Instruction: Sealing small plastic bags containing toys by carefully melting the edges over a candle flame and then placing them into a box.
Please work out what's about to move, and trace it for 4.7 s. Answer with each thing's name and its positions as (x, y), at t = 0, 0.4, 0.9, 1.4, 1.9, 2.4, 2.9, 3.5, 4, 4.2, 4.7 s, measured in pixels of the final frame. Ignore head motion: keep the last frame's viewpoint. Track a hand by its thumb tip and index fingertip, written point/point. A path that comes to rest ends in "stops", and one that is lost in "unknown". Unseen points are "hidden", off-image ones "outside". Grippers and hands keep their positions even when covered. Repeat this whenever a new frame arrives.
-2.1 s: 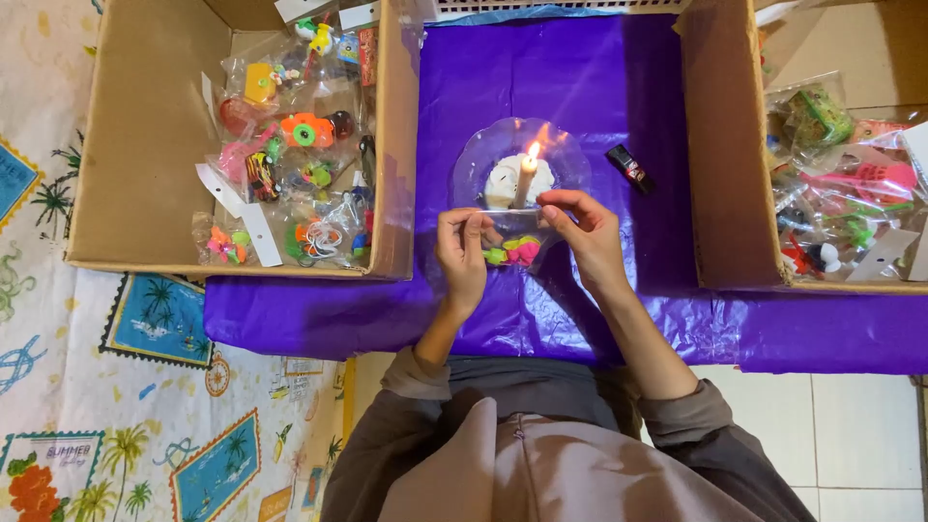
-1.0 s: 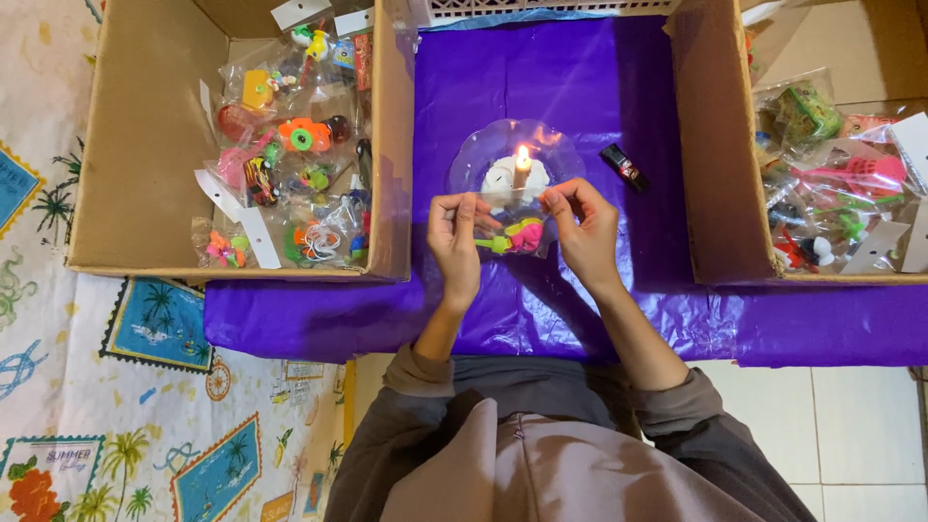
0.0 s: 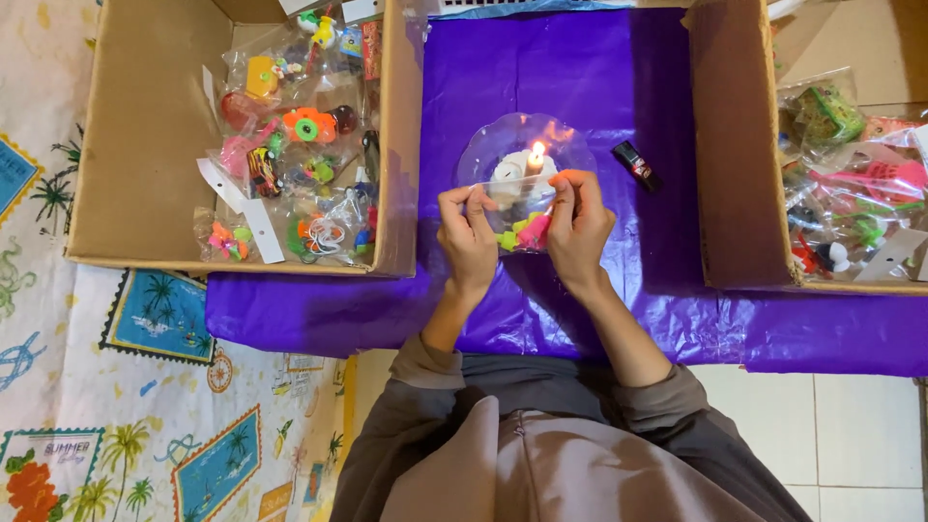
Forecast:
small clear plastic bag with pink and lime-green toys: (521, 218) (520, 215) (519, 215) (519, 213) (519, 212) (520, 213) (530, 211) (529, 230) (521, 242) (521, 243) (521, 251)
left hand: (471, 193)/(475, 192) (470, 185)/(473, 190) (468, 182)/(472, 194) (467, 177)/(473, 189) (463, 177)/(469, 186) (465, 178)/(470, 186) (481, 173)/(485, 182) (480, 193)/(486, 200) (481, 204)/(484, 209) (482, 206)/(485, 211) (494, 211)/(496, 217)
right hand: (565, 179)/(553, 187) (562, 175)/(554, 188) (564, 170)/(553, 186) (563, 162)/(550, 179) (564, 162)/(552, 182) (564, 163)/(552, 183) (583, 161)/(573, 180) (580, 190)/(570, 203) (562, 205)/(559, 209) (568, 201)/(559, 194) (538, 220)/(539, 205)

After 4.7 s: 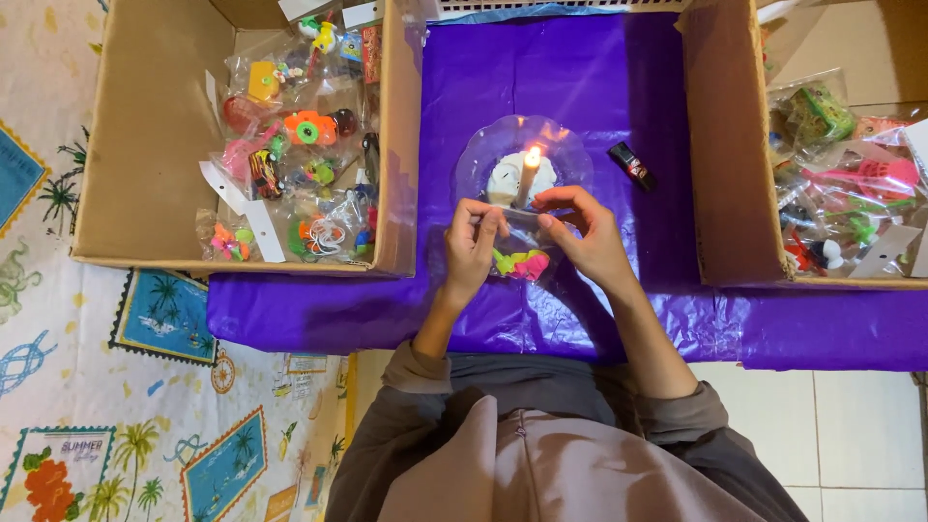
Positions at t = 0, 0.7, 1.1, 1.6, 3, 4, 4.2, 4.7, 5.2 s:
small clear plastic bag with pink and lime-green toys: (521, 249) (521, 236) (523, 217) (525, 210) (530, 206) (542, 230) (534, 246) (528, 260) (523, 256)
left hand: (494, 210)/(496, 216) (485, 195)/(489, 202) (482, 182)/(489, 189) (479, 165)/(484, 175) (487, 157)/(491, 170) (502, 183)/(506, 196) (510, 196)/(510, 208) (515, 211)/(515, 217) (509, 209)/(511, 214)
right hand: (537, 218)/(538, 204) (557, 200)/(554, 188) (565, 182)/(549, 205) (566, 168)/(552, 194) (580, 162)/(567, 189) (588, 190)/(578, 206) (560, 212)/(558, 207) (545, 225)/(545, 228) (536, 218)/(535, 212)

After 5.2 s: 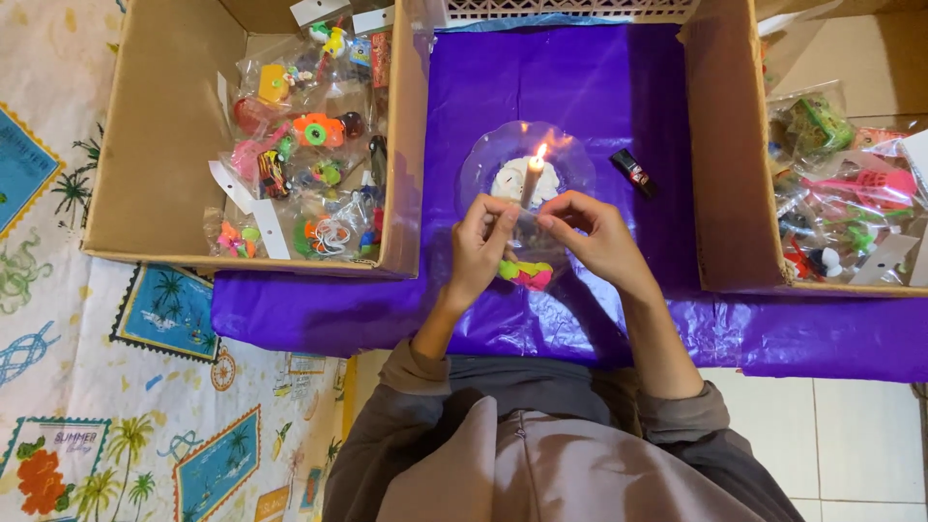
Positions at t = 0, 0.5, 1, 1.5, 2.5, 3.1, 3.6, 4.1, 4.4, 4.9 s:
small clear plastic bag with pink and lime-green toys: (526, 258) (525, 222) (527, 214) (531, 213) (540, 213) (549, 216) (532, 237) (530, 247) (530, 242) (525, 220)
left hand: (513, 211)/(515, 216) (494, 174)/(503, 176) (485, 161)/(495, 176) (491, 157)/(498, 172) (499, 156)/(507, 170) (507, 162)/(518, 175) (505, 180)/(512, 195) (513, 192)/(520, 203) (518, 189)/(522, 201) (490, 171)/(506, 173)
right hand: (540, 220)/(538, 214) (557, 184)/(553, 204) (556, 173)/(555, 198) (559, 170)/(558, 194) (567, 169)/(568, 191) (578, 171)/(577, 196) (546, 201)/(548, 196) (540, 208)/(543, 206) (536, 199)/(540, 201) (550, 190)/(549, 201)

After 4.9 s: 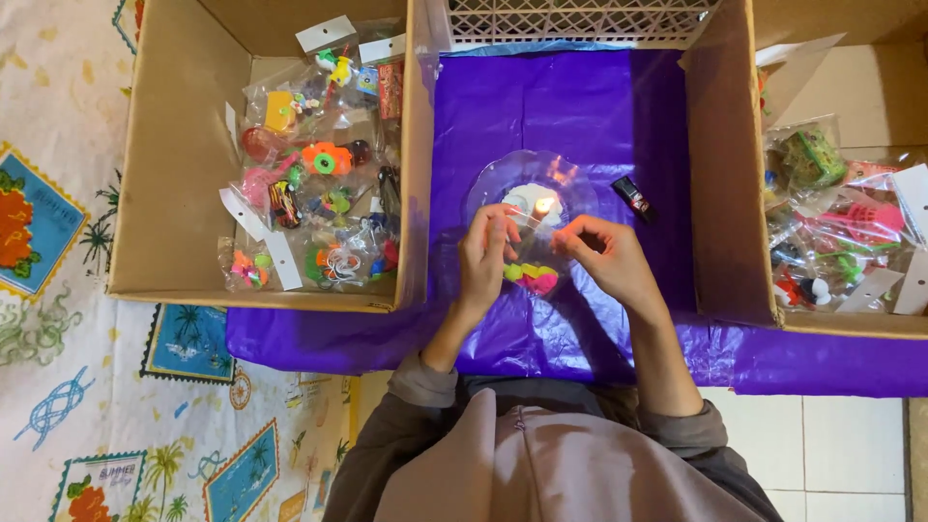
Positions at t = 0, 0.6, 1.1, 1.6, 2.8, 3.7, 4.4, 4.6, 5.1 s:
small clear plastic bag with pink and lime-green toys: (532, 262) (535, 254) (537, 249) (536, 248) (544, 255) (540, 282) (540, 276) (532, 264) (533, 254)
left hand: (499, 217)/(513, 215) (516, 208)/(517, 212) (516, 205)/(519, 207) (515, 201)/(517, 212) (525, 203)/(529, 217) (538, 235)/(537, 247) (537, 234)/(541, 242) (520, 219)/(527, 229) (520, 202)/(523, 217)
right hand: (556, 235)/(554, 246) (556, 224)/(560, 242) (559, 223)/(556, 236) (560, 221)/(559, 236) (572, 226)/(569, 240) (558, 244)/(555, 244) (567, 227)/(557, 226) (559, 242)/(556, 248) (560, 223)/(559, 237)

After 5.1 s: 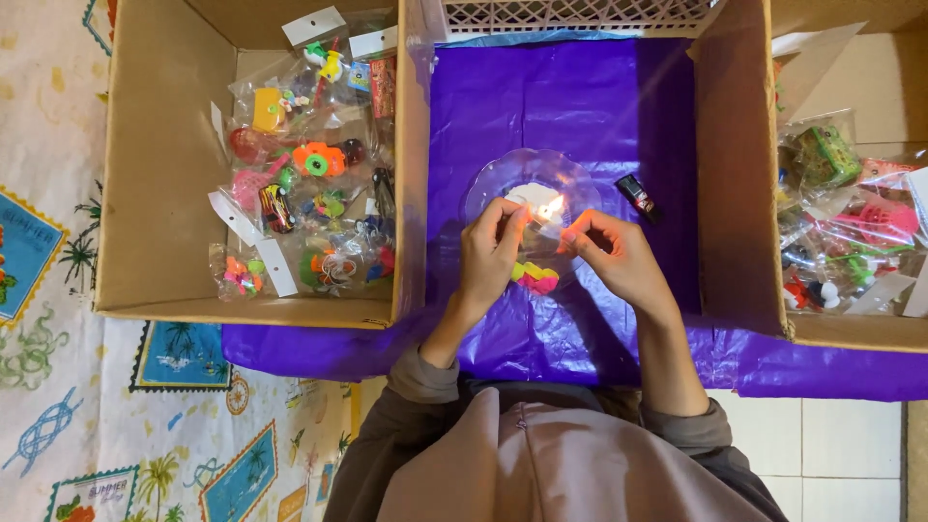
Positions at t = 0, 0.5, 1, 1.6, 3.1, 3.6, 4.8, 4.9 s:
small clear plastic bag with pink and lime-green toys: (536, 264) (541, 265) (544, 271) (539, 269) (550, 295) (550, 284) (528, 259) (529, 258)
left hand: (522, 210)/(525, 225) (528, 213)/(531, 226) (530, 221)/(533, 234) (523, 215)/(529, 228) (557, 247)/(557, 257) (545, 240)/(545, 247) (484, 214)/(494, 227) (485, 212)/(495, 225)
right hand: (564, 232)/(563, 246) (566, 233)/(567, 247) (567, 238)/(570, 254) (563, 232)/(565, 250) (565, 250)/(563, 243) (575, 267)/(573, 269) (572, 232)/(570, 252) (573, 230)/(570, 248)

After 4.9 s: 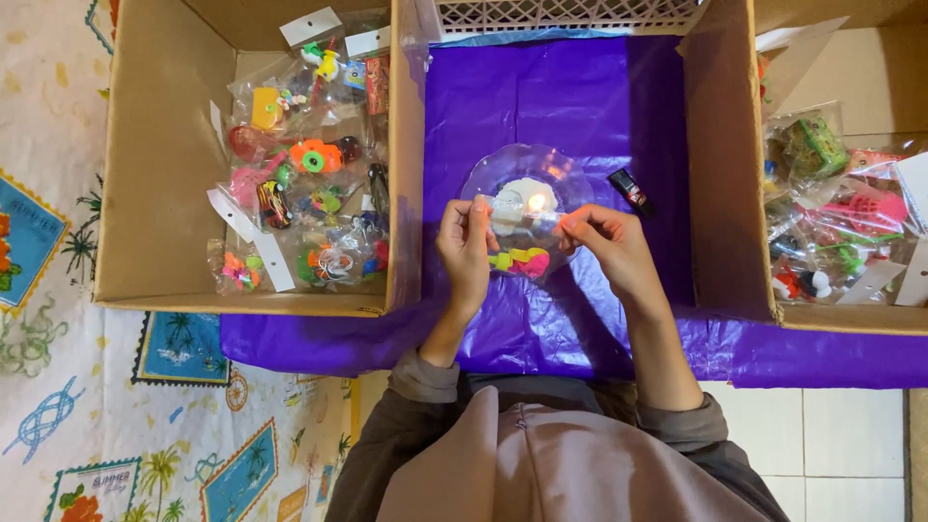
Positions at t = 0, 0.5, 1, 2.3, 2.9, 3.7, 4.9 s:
small clear plastic bag with pink and lime-green toys: (521, 248) (528, 244) (508, 242) (503, 242) (513, 259) (566, 295) (748, 253)
left hand: (477, 203)/(487, 217) (483, 201)/(493, 213) (463, 201)/(476, 213) (452, 203)/(467, 215) (479, 221)/(490, 229) (578, 306)/(576, 286) (594, 268)/(603, 258)
right hand: (563, 219)/(561, 238) (571, 218)/(569, 235) (550, 214)/(549, 232) (537, 218)/(540, 227) (548, 249)/(548, 237) (583, 257)/(570, 270) (784, 251)/(803, 230)

